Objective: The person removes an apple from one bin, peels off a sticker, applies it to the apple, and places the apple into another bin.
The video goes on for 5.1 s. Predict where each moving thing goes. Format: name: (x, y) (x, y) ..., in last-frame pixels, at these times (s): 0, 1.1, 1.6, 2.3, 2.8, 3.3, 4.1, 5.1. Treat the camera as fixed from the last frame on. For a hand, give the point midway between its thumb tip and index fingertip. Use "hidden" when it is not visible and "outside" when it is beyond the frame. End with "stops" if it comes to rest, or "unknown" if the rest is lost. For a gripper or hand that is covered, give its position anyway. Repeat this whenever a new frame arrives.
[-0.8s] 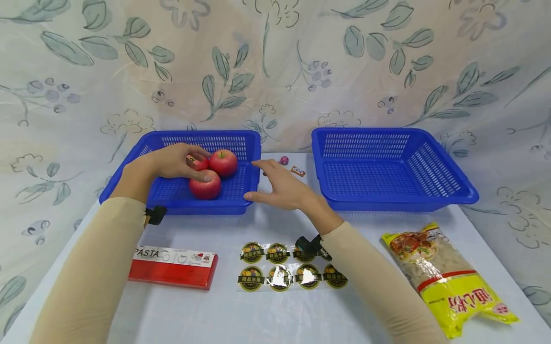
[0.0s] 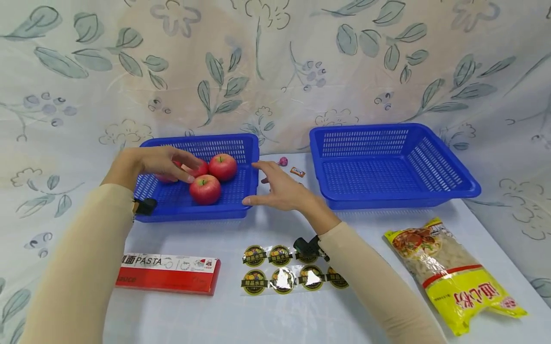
red apple: (205, 190) (205, 190) (210, 194) (223, 187) (266, 202) (278, 200) (282, 211) (282, 210)
left hand: (198, 175) (210, 192) (210, 191) (224, 179) (266, 193) (277, 199) (261, 238) (250, 265)
right hand: (249, 182) (250, 182) (250, 181) (250, 184) (276, 199) (289, 197) (290, 208) (263, 247)

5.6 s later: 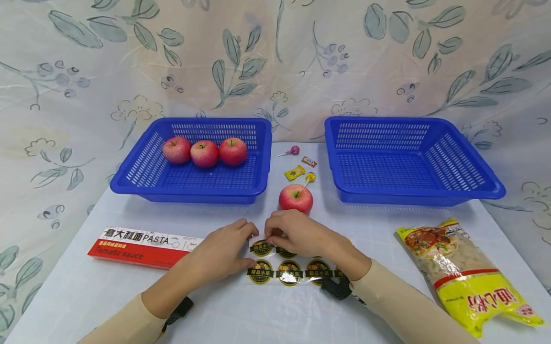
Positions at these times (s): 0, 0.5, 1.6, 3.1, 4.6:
red apple: (295, 201) (295, 201) (296, 199) (297, 202) (307, 212)
round black and gold sticker: (261, 246) (269, 238) (296, 215) (297, 210) (305, 222)
left hand: (258, 251) (263, 246) (289, 214) (294, 204) (295, 207)
right hand: (270, 244) (280, 234) (306, 213) (301, 203) (310, 215)

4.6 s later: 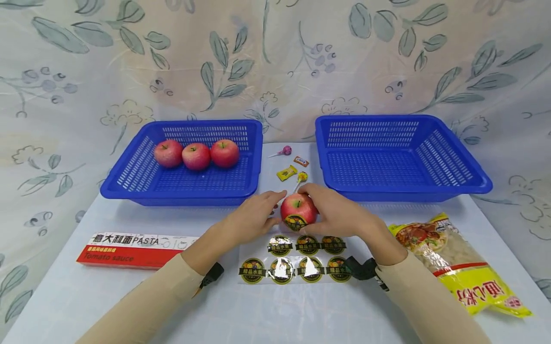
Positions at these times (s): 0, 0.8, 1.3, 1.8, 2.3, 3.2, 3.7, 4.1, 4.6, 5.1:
red apple: (298, 211) (348, 168) (348, 142) (343, 136) (342, 147) stops
round black and gold sticker: (295, 222) (353, 177) (352, 151) (346, 142) (345, 153) stops
left hand: (286, 207) (320, 186) (335, 182) (335, 181) (336, 181) (302, 174) (264, 153) (240, 139) (229, 131) (229, 148)
right hand: (300, 215) (350, 168) (351, 143) (346, 135) (347, 145) (334, 135) (308, 159) (279, 180) (257, 191) (256, 197)

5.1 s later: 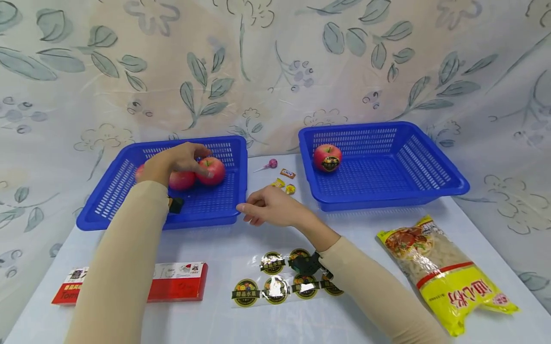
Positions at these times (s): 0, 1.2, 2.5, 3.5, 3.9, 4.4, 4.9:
red apple: (210, 171) (209, 161) (274, 210) (276, 218) stops
left hand: (212, 164) (215, 157) (277, 210) (268, 220) (257, 253) (256, 267) (257, 268)
right hand: (242, 214) (247, 207) (287, 209) (289, 216) (295, 231) (281, 255) (277, 262)

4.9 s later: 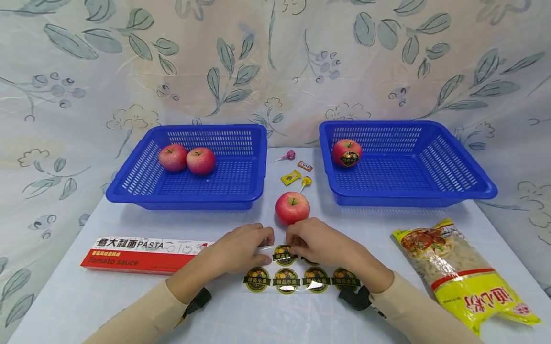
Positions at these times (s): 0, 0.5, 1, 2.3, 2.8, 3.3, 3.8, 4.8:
red apple: (292, 208) (292, 208) (292, 208) (295, 205) (295, 206) (295, 206) (297, 208) (345, 190)
round black and gold sticker: (284, 254) (286, 245) (290, 227) (294, 222) (294, 218) (294, 217) (294, 218) (347, 201)
left hand: (272, 257) (271, 257) (285, 225) (286, 216) (287, 221) (286, 221) (285, 221) (317, 199)
right hand: (291, 252) (296, 242) (301, 226) (303, 209) (299, 211) (299, 207) (299, 208) (347, 192)

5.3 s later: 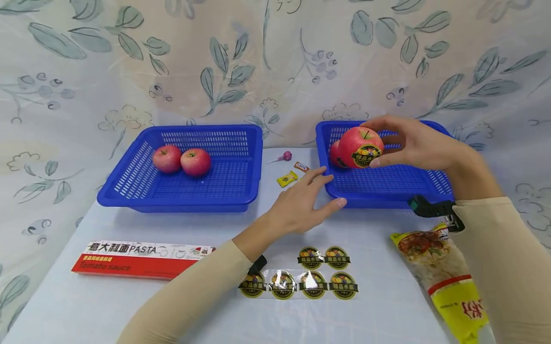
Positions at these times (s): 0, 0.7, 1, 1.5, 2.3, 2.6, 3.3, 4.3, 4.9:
red apple: (362, 148) (372, 136) (377, 152) stops
red apple: (195, 161) (195, 161) (195, 161) (195, 161) (195, 161) (195, 161) (195, 161) (206, 156) (218, 162)
round black and gold sticker: (366, 156) (374, 140) (377, 157) (376, 161) stops
left hand: (341, 188) (339, 188) (339, 189) (333, 179) (254, 155) (227, 147) (193, 158) (209, 156) (224, 162)
right hand: (369, 146) (378, 133) (382, 149) (387, 153) (341, 155) (308, 167) (255, 191) (256, 187) (259, 181)

